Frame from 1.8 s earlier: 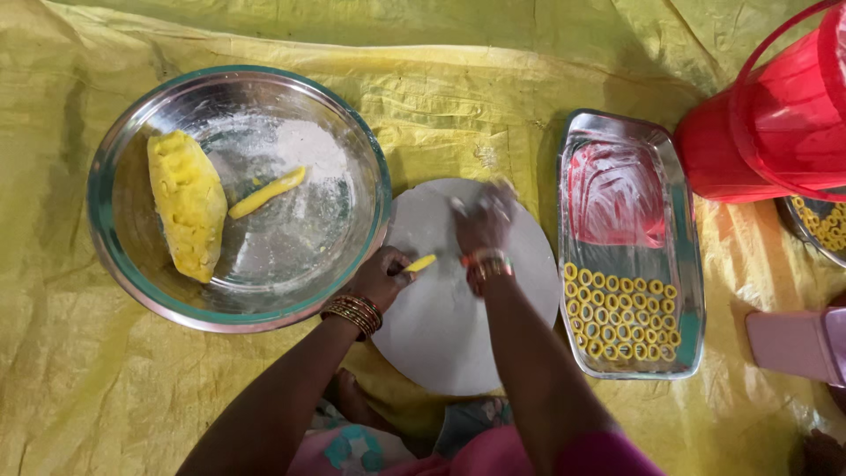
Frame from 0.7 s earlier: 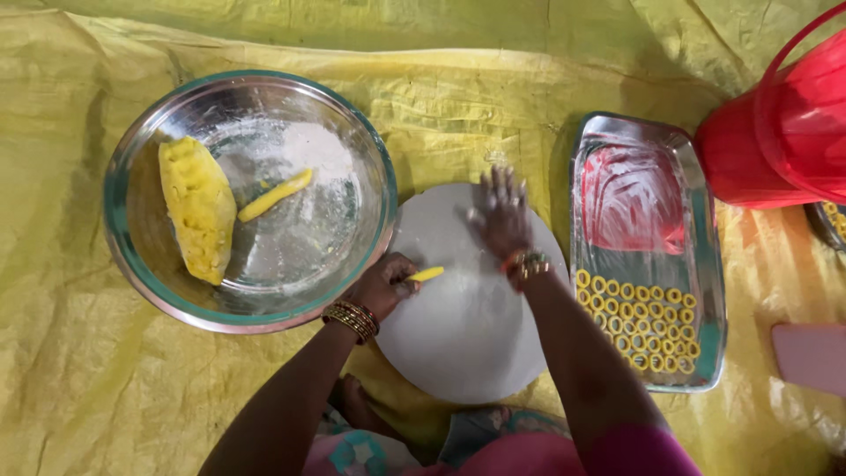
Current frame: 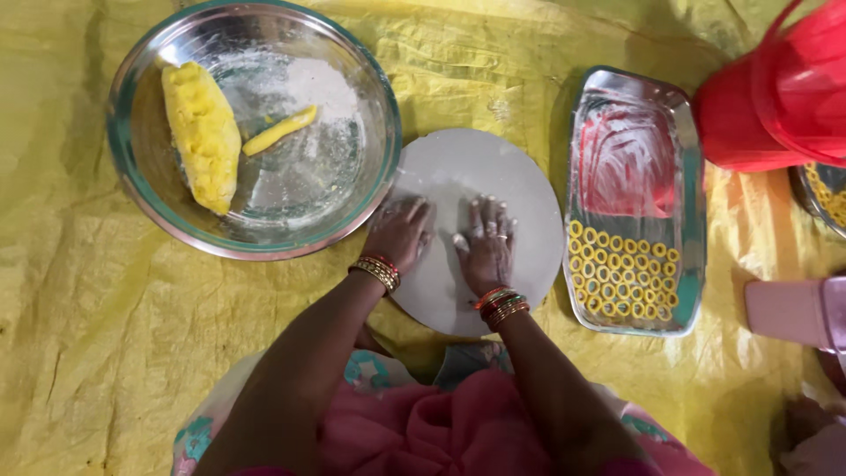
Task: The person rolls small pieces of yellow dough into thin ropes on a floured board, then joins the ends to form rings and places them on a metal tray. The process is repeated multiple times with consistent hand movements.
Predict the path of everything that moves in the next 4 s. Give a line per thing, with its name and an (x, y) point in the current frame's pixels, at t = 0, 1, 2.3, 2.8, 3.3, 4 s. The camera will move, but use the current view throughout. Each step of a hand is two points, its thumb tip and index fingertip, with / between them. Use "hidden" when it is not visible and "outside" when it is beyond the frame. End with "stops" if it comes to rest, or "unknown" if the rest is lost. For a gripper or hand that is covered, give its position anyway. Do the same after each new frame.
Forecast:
right hand: (453, 236)/(474, 197) (431, 237)/(448, 192) (489, 172)/(528, 141) (474, 175)/(509, 148) (445, 200)/(471, 166) (439, 180)/(471, 148)

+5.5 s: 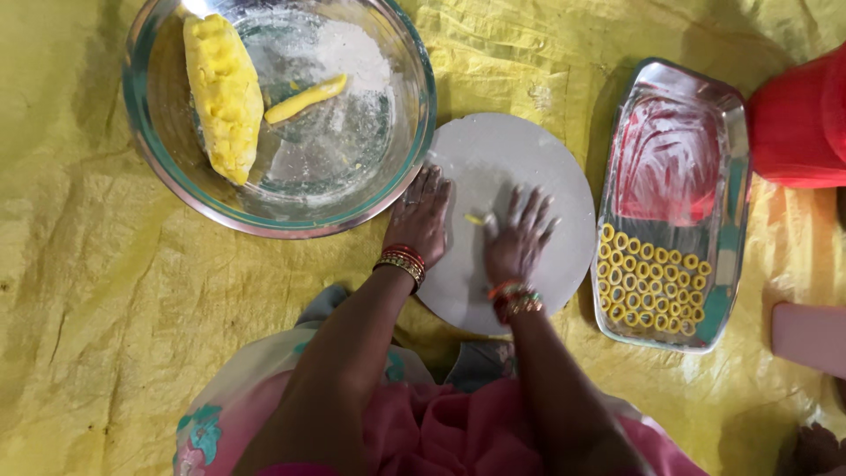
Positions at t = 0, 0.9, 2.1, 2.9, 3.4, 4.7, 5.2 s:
yellow dough rope: (475, 219) (483, 206) (483, 207) (498, 235) (513, 239) (483, 213) (489, 216)
left hand: (435, 218)/(446, 177) (435, 221)/(442, 181) (432, 223)/(442, 183) (435, 222)/(445, 183) (438, 222)/(442, 173) (436, 223)/(455, 182) (453, 219)/(452, 185)
right hand: (487, 213)/(523, 183) (476, 185)/(515, 141) (497, 174)/(531, 138) (470, 202)/(502, 160) (448, 178)/(479, 143) (501, 183)/(538, 150) (517, 181)/(551, 147)

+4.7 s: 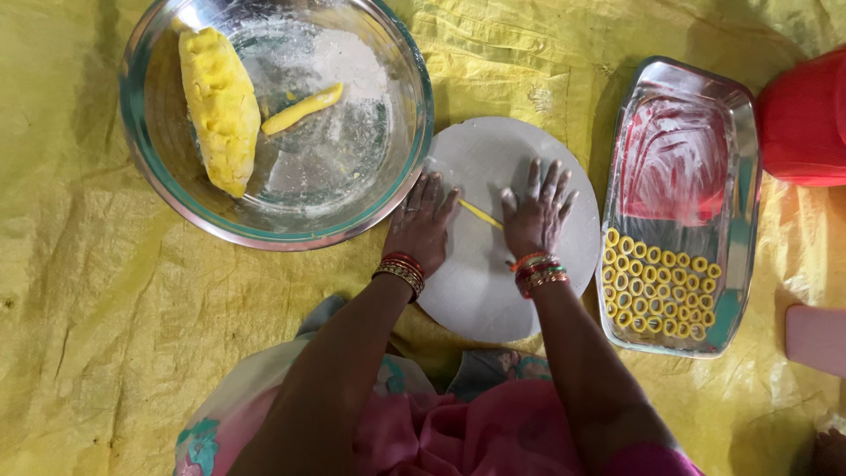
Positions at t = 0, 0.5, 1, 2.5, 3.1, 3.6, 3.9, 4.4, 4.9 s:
yellow dough rope: (485, 217) (491, 220) (491, 202) (490, 208) (497, 240) (490, 231) (492, 239) (501, 214) (521, 231)
left hand: (438, 228)/(456, 186) (455, 225)/(454, 189) (455, 226)/(452, 186) (461, 230)/(457, 194) (456, 225)/(453, 188) (474, 246)/(487, 210) (483, 247)/(482, 229) (494, 218)/(493, 198) (521, 253)/(511, 237)
right hand: (503, 187)/(540, 152) (519, 185)/(553, 149) (508, 162)/(548, 129) (517, 183)/(556, 147) (592, 235)/(590, 223) (523, 239)/(524, 232) (514, 243)/(506, 227) (530, 251)/(520, 240) (547, 219)/(533, 207)

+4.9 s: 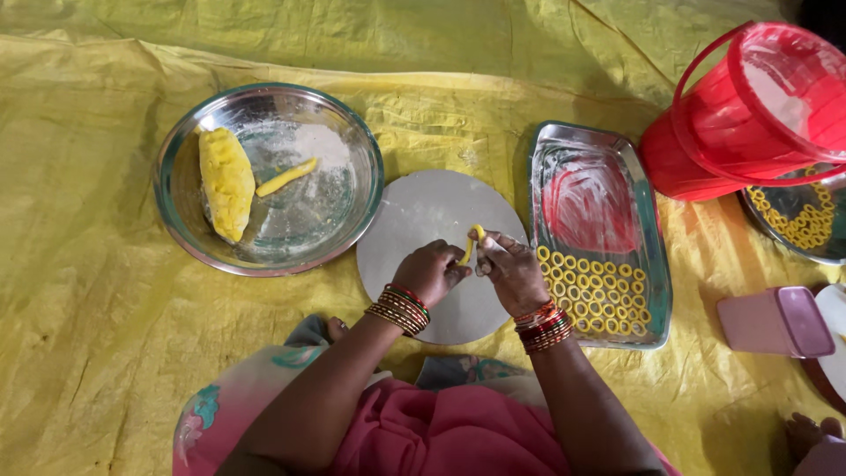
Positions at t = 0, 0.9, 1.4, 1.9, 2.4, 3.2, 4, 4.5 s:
yellow dough rope: (467, 254) (445, 260) hidden hidden hidden hidden hidden hidden
left hand: (469, 271)/(461, 261) (439, 252)/(446, 254) (477, 256)/(489, 236) (474, 250)/(475, 241) (470, 241)/(474, 238) (475, 246)/(475, 238) (480, 249)/(484, 245) (480, 248)/(486, 241)
right hand: (485, 241)/(473, 235) (488, 257)/(483, 259) (495, 254)/(488, 256) (485, 259)/(484, 243) (479, 257)/(486, 238) (483, 252)/(484, 245) (491, 256)/(479, 250) (494, 255)/(482, 248)

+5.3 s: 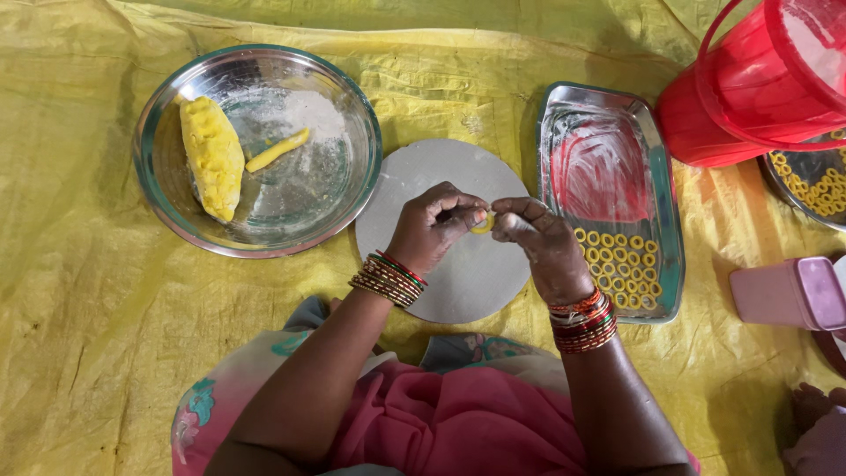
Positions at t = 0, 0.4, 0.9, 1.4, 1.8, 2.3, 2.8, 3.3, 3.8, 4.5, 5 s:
small yellow dough ring: (482, 222) (484, 225) (487, 227) (484, 225) (484, 224) (479, 222) (473, 223) hidden hidden (657, 280) (659, 275)
left hand: (481, 218)/(484, 210) (477, 205)/(480, 219) (476, 210)/(480, 227) (480, 211)/(476, 226) (481, 217)/(476, 220) (479, 230)/(471, 217) (468, 233)/(467, 206) (445, 231)/(445, 216) (438, 247)/(438, 230) (441, 253)/(441, 235) (450, 231)/(444, 228)
right hand: (508, 220)/(497, 211) (498, 228)/(497, 219) (492, 229)/(495, 216) (487, 230)/(493, 215) (486, 228)/(494, 217) (490, 231)/(483, 221) (490, 221)/(476, 218) (627, 242)/(631, 234) (660, 287)/(660, 280) (667, 291)/(661, 274) (631, 211)/(627, 202)

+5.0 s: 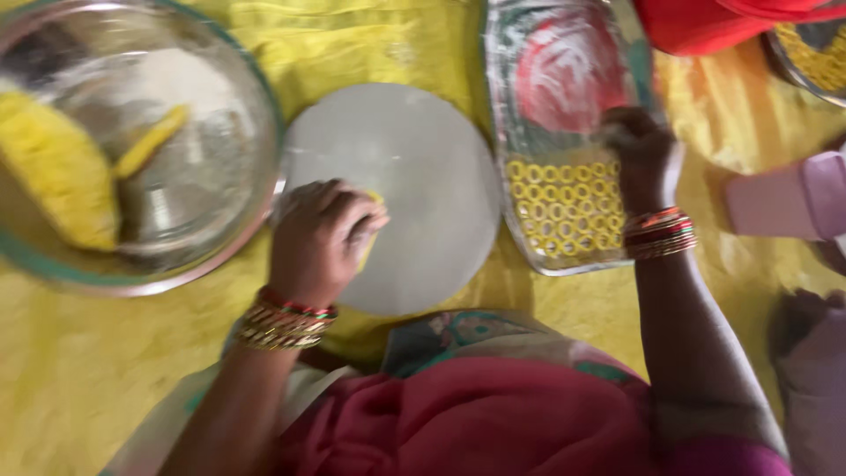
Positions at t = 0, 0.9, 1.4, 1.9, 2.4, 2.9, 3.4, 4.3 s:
yellow dough rope: (370, 238) (408, 203) (408, 209) (398, 212) (399, 212) (400, 213) (402, 205) (413, 220)
left hand: (382, 218)/(373, 215) (414, 232)/(391, 214) (379, 208)/(380, 209) (354, 182)/(353, 176) (375, 189)/(373, 183) (380, 204)/(377, 201) (379, 207)/(378, 206) (379, 211)/(379, 213)
right hand: (608, 131)/(603, 120) (450, 191)/(429, 173) (436, 199)/(419, 188) (377, 141)/(388, 90) (386, 192)/(390, 145) (377, 157)/(397, 110) (389, 128)/(413, 85) (385, 137)/(404, 89)

